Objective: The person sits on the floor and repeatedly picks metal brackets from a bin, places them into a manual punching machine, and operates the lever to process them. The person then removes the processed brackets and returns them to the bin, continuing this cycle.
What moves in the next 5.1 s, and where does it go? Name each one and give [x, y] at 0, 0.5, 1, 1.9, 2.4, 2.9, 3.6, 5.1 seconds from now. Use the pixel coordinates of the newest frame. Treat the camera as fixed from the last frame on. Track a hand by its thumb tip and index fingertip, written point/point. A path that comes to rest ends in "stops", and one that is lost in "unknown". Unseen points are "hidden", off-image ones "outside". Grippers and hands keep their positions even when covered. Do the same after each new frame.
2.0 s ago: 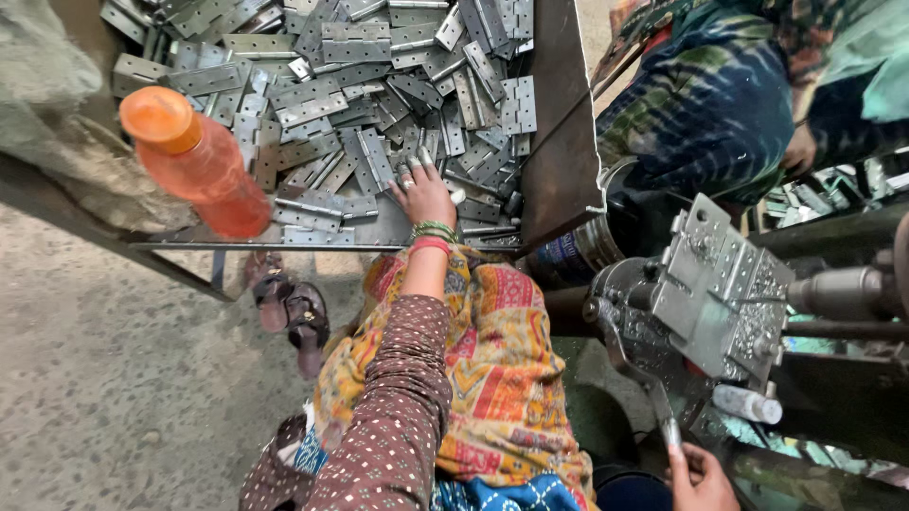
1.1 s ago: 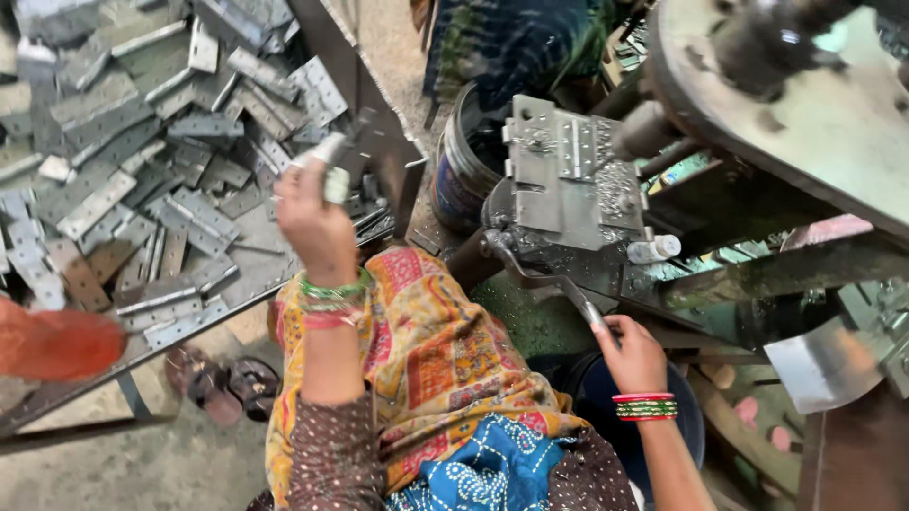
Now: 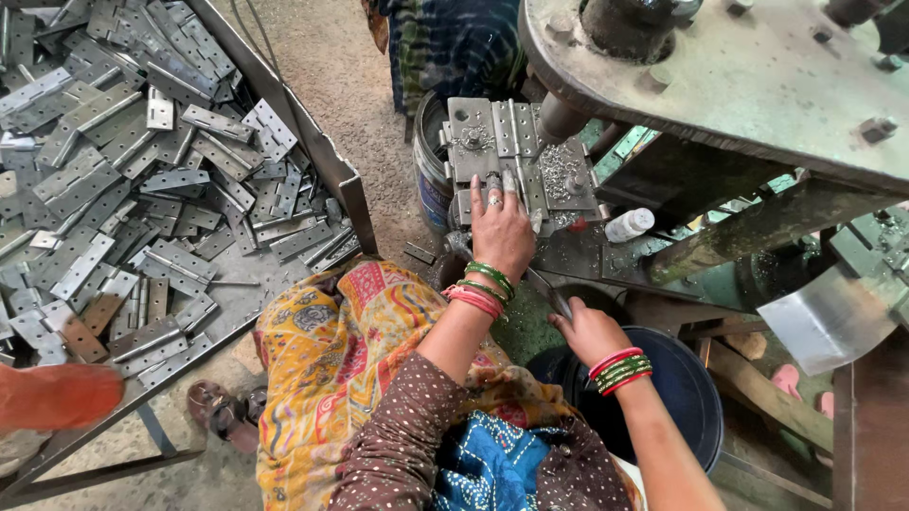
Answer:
metal machine lever: [548, 290] [531, 304] [538, 295] [543, 284] [541, 296] [526, 297] [539, 300] [544, 298]
steel hinge bracket: [516, 129] [516, 129] [508, 100] [506, 108] [506, 108] [506, 108] hidden hidden
steel hinge bracket: [520, 187] [517, 181] [518, 157] [519, 165] [520, 165] [512, 160] [514, 146] [523, 201]
left hand: [521, 216]/[509, 190] [518, 218]/[508, 195] [516, 198]/[508, 184] [518, 208]/[514, 204] [517, 203]/[512, 193] [518, 204]/[510, 198] [512, 191]/[509, 189] [523, 247]/[520, 226]
right hand: [554, 315]/[573, 312] [531, 333]/[546, 327] [539, 327]/[558, 321] [548, 321]/[568, 314] [540, 325]/[557, 320] [528, 329]/[544, 323] [539, 329]/[559, 328] [565, 303]/[576, 298]

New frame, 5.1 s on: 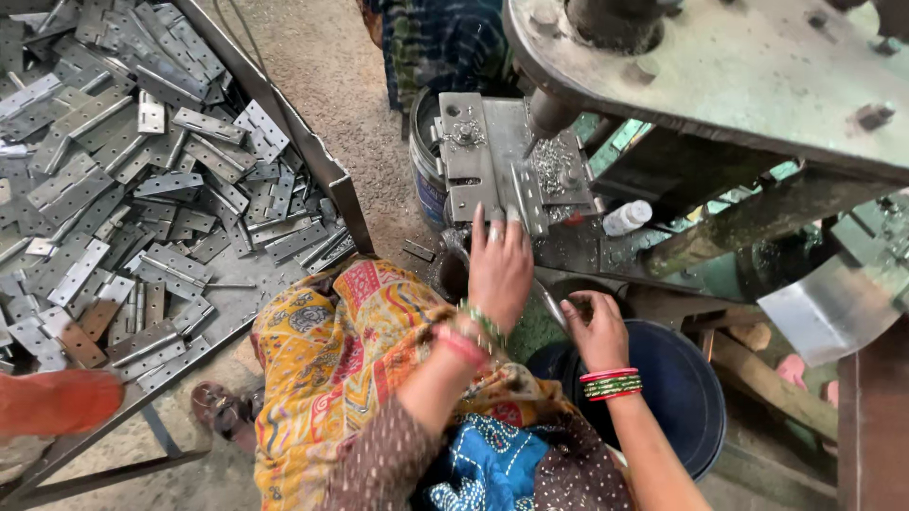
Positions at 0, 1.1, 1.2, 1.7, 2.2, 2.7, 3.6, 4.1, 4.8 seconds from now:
metal machine lever: [545, 298] [545, 295] [545, 295] [542, 295] [539, 305] [531, 312] [543, 301] [554, 301] [548, 277]
steel hinge bracket: [520, 200] [500, 184] [498, 185] [518, 183] [514, 181] [513, 170] [510, 137] stops
left hand: [521, 247]/[518, 225] [495, 197]/[489, 174] [488, 203]/[481, 174] [516, 211]/[504, 188] [515, 213]/[505, 197] [513, 211]/[506, 199] [512, 191]/[506, 182] [483, 223]/[484, 209] [289, 215]/[272, 198]
right hand: [566, 302]/[578, 297] [572, 310]/[578, 303] [572, 308]/[578, 303] [563, 315]/[575, 307] [540, 338]/[561, 332] [529, 341]/[543, 331] [546, 337]/[571, 335] [553, 332]/[582, 321] [567, 323]/[583, 314]

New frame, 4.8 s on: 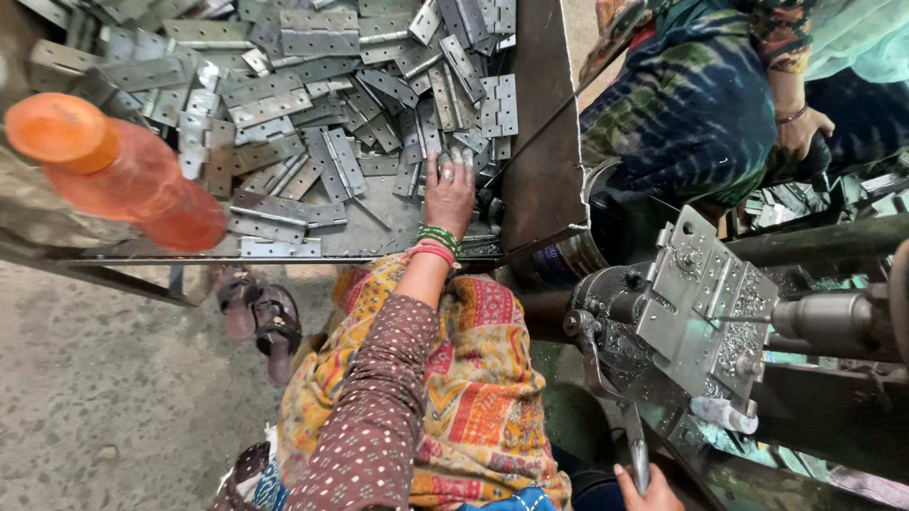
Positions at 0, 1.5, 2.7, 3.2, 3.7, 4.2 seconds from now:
metal machine lever: [623, 406] [623, 402] [635, 434] [599, 431] [635, 429] [627, 428]
steel hinge bracket: [721, 288] [721, 288] [721, 288] [758, 284] [767, 277] [767, 277]
steel hinge bracket: hidden [461, 210] [719, 341] [715, 339] [724, 335] [717, 318]
left hand: [467, 183]/[466, 158] [437, 214]/[435, 187] [694, 379]/[706, 351] [704, 370]/[702, 342] [711, 373]/[709, 337] [701, 347]/[695, 330]
right hand: [614, 460]/[630, 462] [612, 448]/[631, 453] [618, 460]/[643, 462] [589, 451]/[597, 456] [621, 458]/[641, 466] [615, 458]/[634, 468]

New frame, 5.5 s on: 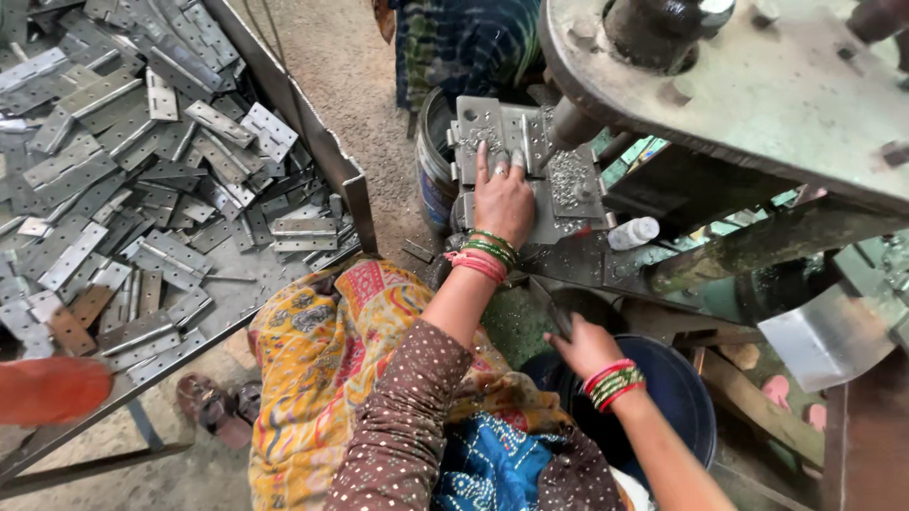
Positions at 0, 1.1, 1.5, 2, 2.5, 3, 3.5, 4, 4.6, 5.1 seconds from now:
metal machine lever: [548, 304] [557, 301] [551, 298] [546, 300] [532, 312] [532, 318] [537, 317] [547, 307] [551, 304] [539, 278]
steel hinge bracket: [524, 143] [559, 230] [506, 188] [527, 190] [522, 184] [523, 174] [523, 155] [520, 141] stops
left hand: [519, 198]/[516, 195] [556, 239]/[550, 219] [523, 213]/[514, 183] [542, 222]/[524, 205] [526, 219]/[517, 202] [520, 218]/[514, 200] [522, 196]/[514, 185] [522, 195]/[515, 186] [474, 222]/[473, 201] [240, 211]/[219, 197]
right hand: [552, 342]/[572, 335] [566, 314]/[580, 304] [565, 317]/[576, 308] [562, 321]/[575, 310] [529, 340]/[544, 330] [531, 347]/[548, 336] [537, 342]/[554, 341] [555, 345]/[571, 339] [552, 342]/[579, 331] [560, 326]/[577, 324]

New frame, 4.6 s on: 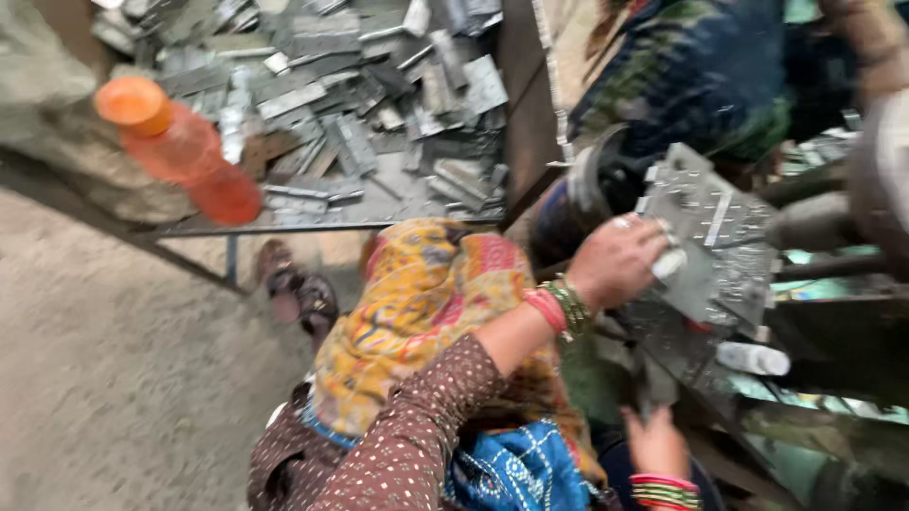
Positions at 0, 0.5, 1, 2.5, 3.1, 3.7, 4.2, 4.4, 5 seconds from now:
metal machine lever: [639, 376] [643, 347] [657, 355] [627, 372] [616, 374] [622, 369] [626, 372] [616, 375] [618, 373]
steel hinge bracket: [716, 219] [716, 219] [716, 219] [716, 219] [716, 219] [739, 190] hidden hidden hidden
steel hinge bracket: hidden hidden [427, 130] [712, 253] [711, 261] [720, 241] [720, 232] [724, 230] [732, 214]
left hand: [651, 260]/[662, 242] [440, 138]/[433, 118] [432, 136]/[430, 127] [690, 283]/[688, 264] [687, 288]/[686, 267] [692, 273]/[690, 253] [691, 273]/[688, 252] [689, 275]/[688, 251] [700, 253]/[697, 240]
right hand: [620, 410]/[650, 417] [639, 401]/[655, 410] [648, 409]/[658, 418] [612, 390]/[627, 401] [601, 392]/[616, 398] [609, 389]/[623, 396] [613, 401]/[635, 405] [597, 399]/[621, 397] [604, 393]/[619, 399]

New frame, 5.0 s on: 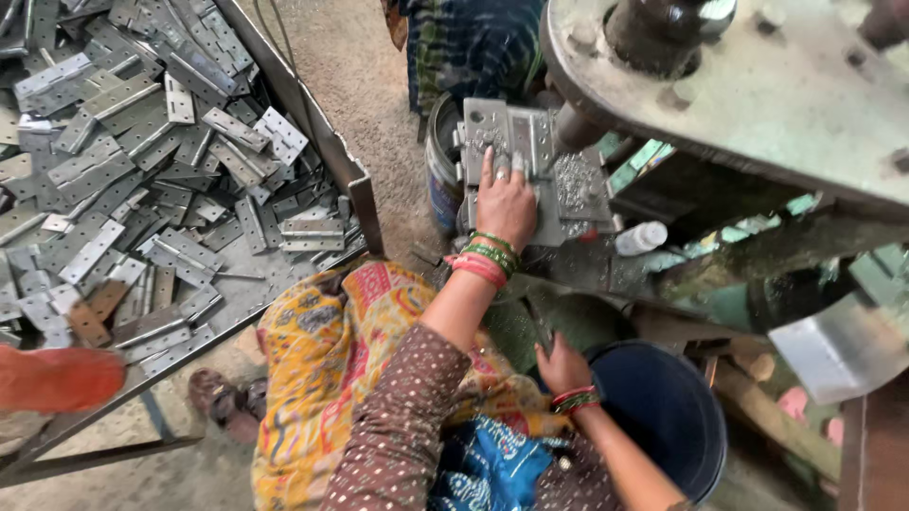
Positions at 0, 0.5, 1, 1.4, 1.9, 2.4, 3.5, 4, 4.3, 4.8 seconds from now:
metal machine lever: [537, 321] [552, 309] [555, 308] [551, 302] [557, 314] [542, 320] [551, 300] [547, 318] [538, 315] [548, 306]
steel hinge bracket: [531, 146] [539, 221] [539, 186] [522, 204] [541, 223] [534, 192] [533, 173] [530, 172] [534, 153] [533, 142]
left hand: [526, 193]/[519, 182] [537, 259]/[531, 238] [557, 204]/[554, 200] [521, 225]/[501, 189] [544, 263]/[528, 227] [534, 227]/[526, 200] [542, 209]/[526, 193] [528, 212]/[522, 206] [528, 193]/[523, 183] [529, 198]/[524, 194]
right hand: [534, 345]/[550, 342] [566, 317]/[579, 311] [571, 318]/[581, 311] [571, 318]/[579, 311] [571, 322]/[580, 315] [544, 342]/[561, 334] [549, 336]/[571, 331] [538, 342]/[564, 325] [534, 340]/[554, 334] [546, 343]/[571, 342]

